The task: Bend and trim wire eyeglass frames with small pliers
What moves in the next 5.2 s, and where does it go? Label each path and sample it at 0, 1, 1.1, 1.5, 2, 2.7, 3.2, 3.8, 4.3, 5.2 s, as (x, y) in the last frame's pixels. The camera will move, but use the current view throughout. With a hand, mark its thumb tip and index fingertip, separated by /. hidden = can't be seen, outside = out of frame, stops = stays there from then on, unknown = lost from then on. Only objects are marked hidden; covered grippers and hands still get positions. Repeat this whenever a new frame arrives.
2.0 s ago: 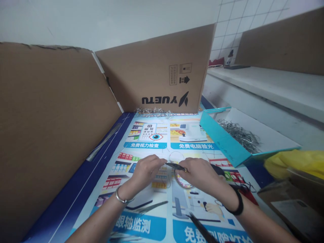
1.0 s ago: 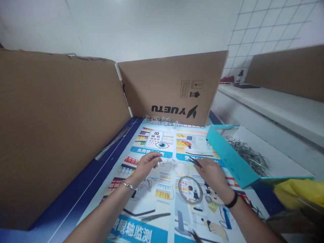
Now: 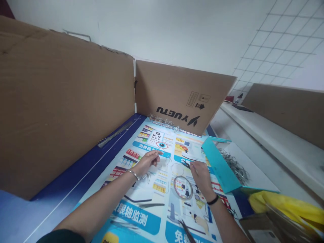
thin wire eyeglass frame piece: (163, 160) (167, 162) (167, 162) (168, 161) (168, 162) (169, 162) (169, 163) (161, 157) (156, 157) (157, 160)
left hand: (159, 153)/(163, 154) (165, 165)/(167, 158) (165, 163)/(166, 159) (163, 159)/(163, 158) (164, 160)/(163, 161) (167, 163)/(165, 163) (169, 167)/(166, 164) (156, 153)/(158, 153) (149, 154)/(155, 156) (151, 163)/(154, 155)
right hand: (191, 166)/(190, 164) (173, 157)/(169, 159) (174, 157)/(169, 160) (175, 157)/(171, 160) (171, 160)/(172, 162) (173, 159)/(171, 159) (173, 160)/(171, 158) (168, 160)/(164, 159) (167, 163)/(159, 162) (165, 167)/(163, 160)

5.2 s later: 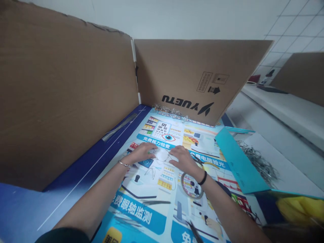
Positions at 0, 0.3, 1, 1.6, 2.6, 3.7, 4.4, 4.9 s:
left hand: (155, 157)/(159, 149) (155, 157)/(158, 150) (159, 163)/(161, 155) (160, 165)/(159, 160) (159, 162)/(158, 159) (160, 160)/(160, 159) (158, 156)/(160, 159) (161, 156)/(162, 159)

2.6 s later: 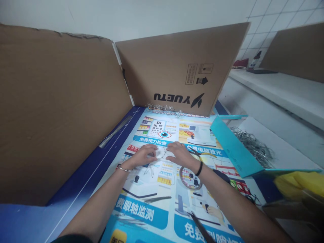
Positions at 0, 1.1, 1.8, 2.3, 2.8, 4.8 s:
left hand: (156, 160)/(156, 157) (157, 158)/(158, 157) (155, 155)/(157, 157) (158, 154)/(159, 156) (158, 154)/(160, 156) (153, 152)/(156, 149)
right hand: (167, 158)/(166, 151) (167, 158)/(166, 152) (167, 157)/(166, 151) (168, 157)/(166, 150) (171, 150)/(169, 146) (205, 189)/(202, 187)

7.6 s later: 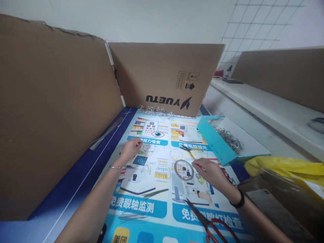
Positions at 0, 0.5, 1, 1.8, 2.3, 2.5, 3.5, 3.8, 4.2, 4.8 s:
small yellow-handled pliers: (188, 151) (188, 151) (188, 147) (187, 143) (178, 145) (176, 143) (177, 141) (176, 143) (176, 143) (177, 148)
thin wire eyeglass frame piece: (144, 146) (145, 147) (146, 147) (147, 143) (148, 143) (149, 142) (150, 137) (147, 136) stops
left hand: (140, 144)/(142, 145) (141, 146)/(142, 147) (141, 146)/(142, 147) (143, 145)/(144, 147) (145, 145)/(145, 147) (147, 142)/(146, 144) (148, 138)/(148, 137) (145, 136)/(145, 135) stops
right hand: (195, 164)/(193, 165) (195, 157)/(195, 147) (194, 153)/(190, 147) (190, 148)/(187, 146) (177, 147)/(181, 144) (175, 146)/(177, 142) (176, 145)/(179, 142) (176, 146)/(178, 143) (176, 145)/(178, 142) (177, 150)/(180, 148)

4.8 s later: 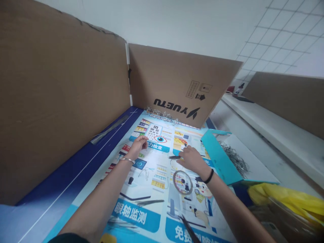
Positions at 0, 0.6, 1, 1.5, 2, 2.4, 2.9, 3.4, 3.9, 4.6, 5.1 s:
small yellow-handled pliers: (179, 157) (177, 157) (178, 155) (175, 148) (174, 150) (177, 149) (176, 151) (180, 148) (181, 143) (180, 143) (176, 145)
thin wire eyeglass frame piece: (149, 142) (150, 142) (153, 145) (161, 144) (162, 146) (160, 146) (162, 152) (163, 152) (165, 145) (169, 148) (169, 158)
left hand: (147, 141)/(147, 140) (147, 142)/(148, 141) (149, 144)/(150, 145) (158, 143)/(157, 148) (159, 143)/(159, 149) (158, 142)/(159, 148) (162, 145)/(163, 152) (163, 146)/(164, 151) (164, 146)/(162, 144) (161, 153)/(164, 145) (167, 155)/(171, 155)
right hand: (178, 160)/(182, 158) (177, 160)/(180, 158) (177, 159)/(180, 156) (173, 152)/(175, 147) (172, 153)/(174, 150) (174, 152)/(174, 148) (171, 153)/(171, 150) (176, 149)/(174, 149) (180, 145)/(175, 146) (180, 146)/(174, 148) (178, 148)/(172, 151)

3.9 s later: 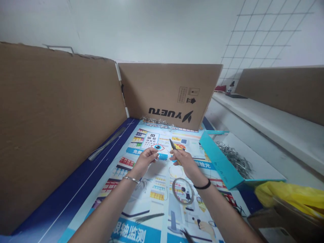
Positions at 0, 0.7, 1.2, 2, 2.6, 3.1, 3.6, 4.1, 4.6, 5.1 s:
small yellow-handled pliers: (175, 149) (173, 149) (169, 152) (172, 150) (170, 152) stops
thin wire eyeglass frame piece: (159, 153) (164, 156) (164, 166) (164, 159) (158, 158) (159, 159) (155, 159) (155, 160) (151, 158) (158, 161)
left hand: (158, 154)/(157, 152) (157, 162)/(160, 153) (163, 163)/(167, 162) (158, 158)/(163, 156) (155, 154)/(156, 155) (157, 155)/(155, 157) (153, 152)/(151, 153) (152, 151)/(150, 152) (147, 150)/(145, 153) (153, 154)/(151, 156)
right hand: (174, 151)/(170, 153) (173, 153)/(168, 155) (171, 154)/(165, 159) (173, 153)/(168, 155) (170, 154)/(166, 158) (172, 153)/(168, 156) (169, 155)/(168, 159) (168, 157)/(167, 161) (168, 156)/(167, 160) (169, 155)/(170, 162)

